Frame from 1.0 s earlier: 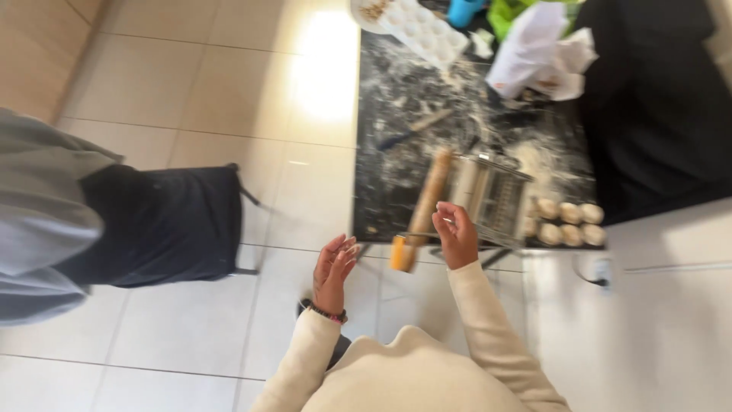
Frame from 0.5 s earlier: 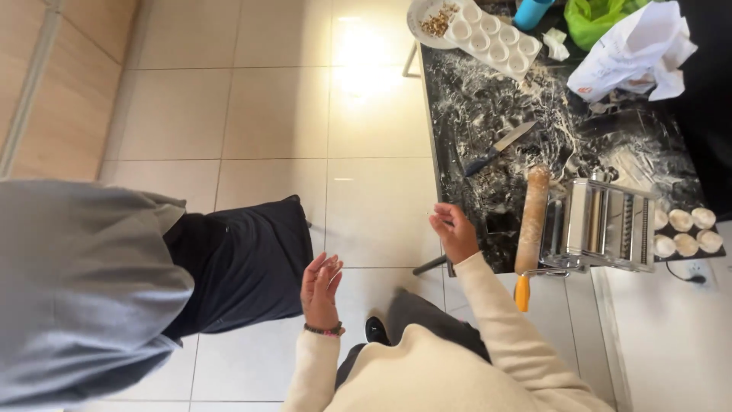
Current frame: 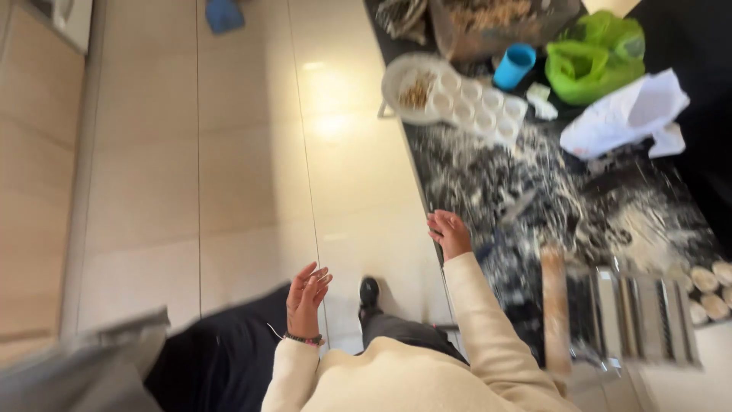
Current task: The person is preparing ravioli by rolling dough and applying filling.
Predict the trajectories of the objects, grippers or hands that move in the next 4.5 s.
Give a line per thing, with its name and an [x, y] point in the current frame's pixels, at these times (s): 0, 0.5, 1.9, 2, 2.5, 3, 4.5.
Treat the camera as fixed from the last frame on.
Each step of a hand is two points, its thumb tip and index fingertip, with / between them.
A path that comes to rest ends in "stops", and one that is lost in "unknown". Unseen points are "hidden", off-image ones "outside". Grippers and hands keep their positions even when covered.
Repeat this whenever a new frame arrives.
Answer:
white plastic ravioli mold tray: [478, 108] [478, 108] [491, 101] [479, 107] [472, 86] [475, 69] [475, 69]
white plate with filling: [419, 88] [419, 88] [421, 54] [423, 47] [435, 25] [445, 11] [445, 11]
ball of dough: hidden [493, 70] [493, 70] [493, 70] [493, 70] [497, 67] [499, 118]
left hand: [313, 278]/[314, 263] [349, 137]/[351, 134] [385, 66]/[386, 70] [386, 62]/[387, 67] [392, 52]/[394, 61] [379, 40]/[378, 47] [507, 109]/[495, 128]
right hand: [439, 214]/[436, 212] [477, 168]/[472, 168] [479, 152]/[478, 150] [469, 158]/[470, 157] [454, 137]/[449, 149] [478, 79]/[508, 73] [506, 132]/[510, 130]

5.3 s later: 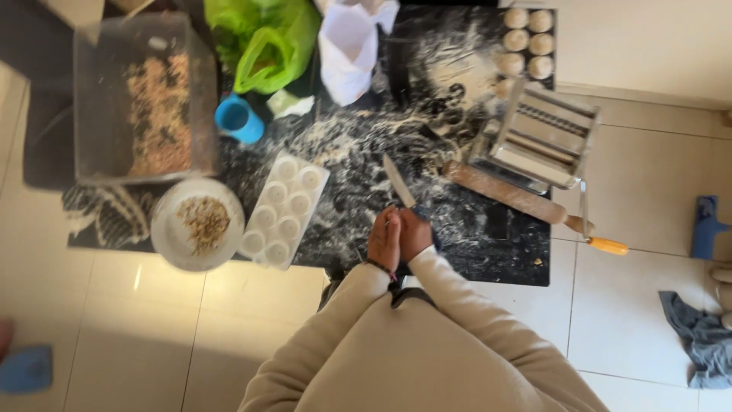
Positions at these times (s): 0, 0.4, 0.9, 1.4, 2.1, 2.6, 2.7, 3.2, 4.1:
ball of dough: hidden hidden [437, 232] [436, 195] [427, 210] [417, 210] [414, 210] hidden hidden
left hand: [395, 220]/[391, 206] [433, 212]/[436, 209] [460, 213]/[447, 220] [449, 187]/[448, 189] [453, 175]/[453, 170] [433, 172]/[437, 166] [431, 179]/[432, 175] [421, 188]/[420, 183] [392, 181]/[385, 163]
right hand: [395, 214]/[397, 222] [451, 211]/[465, 203] [457, 234]/[449, 231] [455, 200]/[454, 194] [452, 174]/[443, 183] [430, 171]/[432, 167] [441, 176]/[441, 175] [426, 191]/[423, 180] [387, 189]/[390, 179]

